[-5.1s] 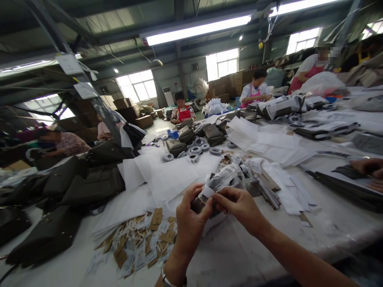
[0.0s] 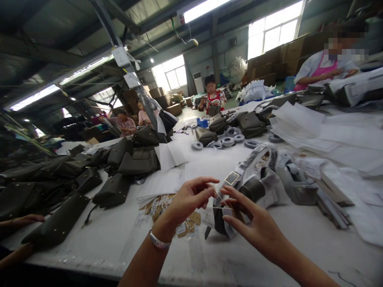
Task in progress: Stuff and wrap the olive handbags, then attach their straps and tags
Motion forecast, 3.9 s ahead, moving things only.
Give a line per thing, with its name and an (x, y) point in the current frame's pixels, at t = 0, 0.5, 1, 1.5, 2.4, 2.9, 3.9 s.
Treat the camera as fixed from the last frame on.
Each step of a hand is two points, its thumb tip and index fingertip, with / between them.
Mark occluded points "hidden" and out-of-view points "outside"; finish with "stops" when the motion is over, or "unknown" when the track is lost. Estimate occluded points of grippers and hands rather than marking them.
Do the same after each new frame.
brown hang tag with string: (224, 211) (237, 210) (239, 212) (252, 230) (235, 208) (228, 206) (223, 200)
left hand: (216, 191)/(219, 183) (220, 186)/(222, 180) (223, 184)/(223, 176) (224, 189)/(224, 178) (219, 191)/(220, 194) (206, 192)/(210, 191) (220, 198)/(221, 189)
right hand: (226, 216)/(224, 188) (225, 219)/(228, 189) (246, 218)/(239, 198) (241, 212)/(233, 210) (232, 195)/(229, 190) (238, 206)/(225, 200) (227, 197)/(218, 194)

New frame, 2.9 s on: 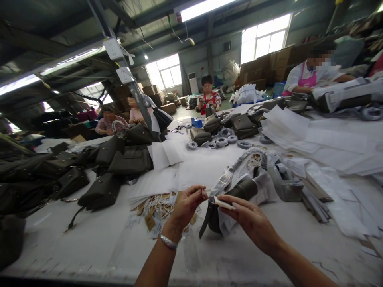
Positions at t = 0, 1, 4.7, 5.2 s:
olive handbag with clasp flap: hidden hidden (248, 154) (248, 235)
left hand: (203, 191)/(205, 190) (216, 196)/(218, 187) (197, 181)/(200, 180) (197, 246)/(187, 233)
right hand: (233, 204)/(221, 198) (222, 195)/(214, 193) (262, 135)/(262, 141) (275, 215)/(261, 199)

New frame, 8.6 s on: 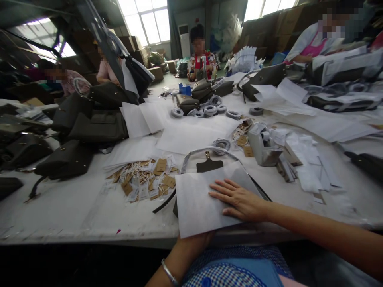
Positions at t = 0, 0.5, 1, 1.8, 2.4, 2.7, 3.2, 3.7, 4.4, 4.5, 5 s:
large white foam sheet: (206, 201) (208, 197) (218, 194) (220, 193) (219, 193) (218, 189) (213, 174) (214, 176) (217, 181) (218, 184) (219, 194)
left hand: (211, 230)/(220, 218) (215, 233)/(217, 216) (216, 205)/(216, 187) (216, 208)/(219, 195) (216, 214)/(217, 193) (215, 208)/(215, 189) (206, 178)/(203, 170) (206, 176)/(201, 180) (209, 178)/(213, 179) (215, 190)/(216, 184) (218, 212)/(219, 191)
right hand: (223, 214)/(210, 194) (223, 212)/(212, 192) (224, 212)/(215, 189) (230, 208)/(221, 202) (228, 204)/(218, 188) (228, 203)/(217, 186) (226, 180)/(221, 171) (223, 174)/(227, 178) (222, 182)/(228, 181) (222, 182)/(229, 181) (217, 170)/(220, 169)

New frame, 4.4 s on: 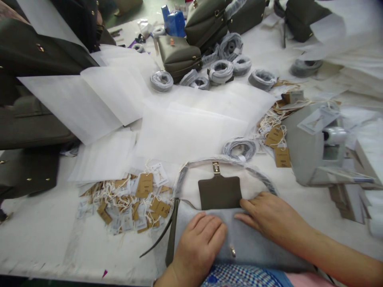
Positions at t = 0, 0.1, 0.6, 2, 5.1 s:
large white foam sheet: (233, 237) (234, 240) (193, 230) stops
left hand: (219, 234)/(226, 227) (230, 258)/(230, 236) (232, 285)/(234, 245) outside unknown
right hand: (236, 215)/(246, 213) (237, 215)/(247, 212) (232, 206)/(235, 198) (229, 273)/(228, 267) unknown

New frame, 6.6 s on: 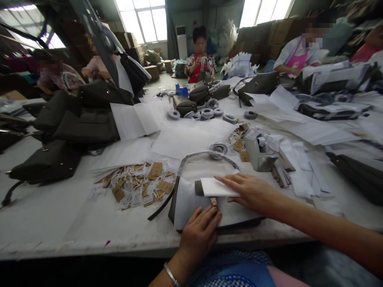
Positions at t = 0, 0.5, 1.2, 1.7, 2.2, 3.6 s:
folded white foam pad: (220, 187) (215, 206) (218, 205) (240, 207) (241, 210) (230, 208)
long white foam strip: hidden hidden hidden hidden outside (245, 240)
left hand: (212, 226)/(222, 214) (212, 229)/(214, 230) (206, 235)/(217, 227) (224, 221)/(227, 202) (222, 222)/(229, 203) (220, 221)/(223, 199)
right hand: (228, 198)/(215, 178) (206, 223)/(199, 197) (204, 218)/(199, 195) (285, 236)/(276, 223) outside (267, 245)/(251, 238)

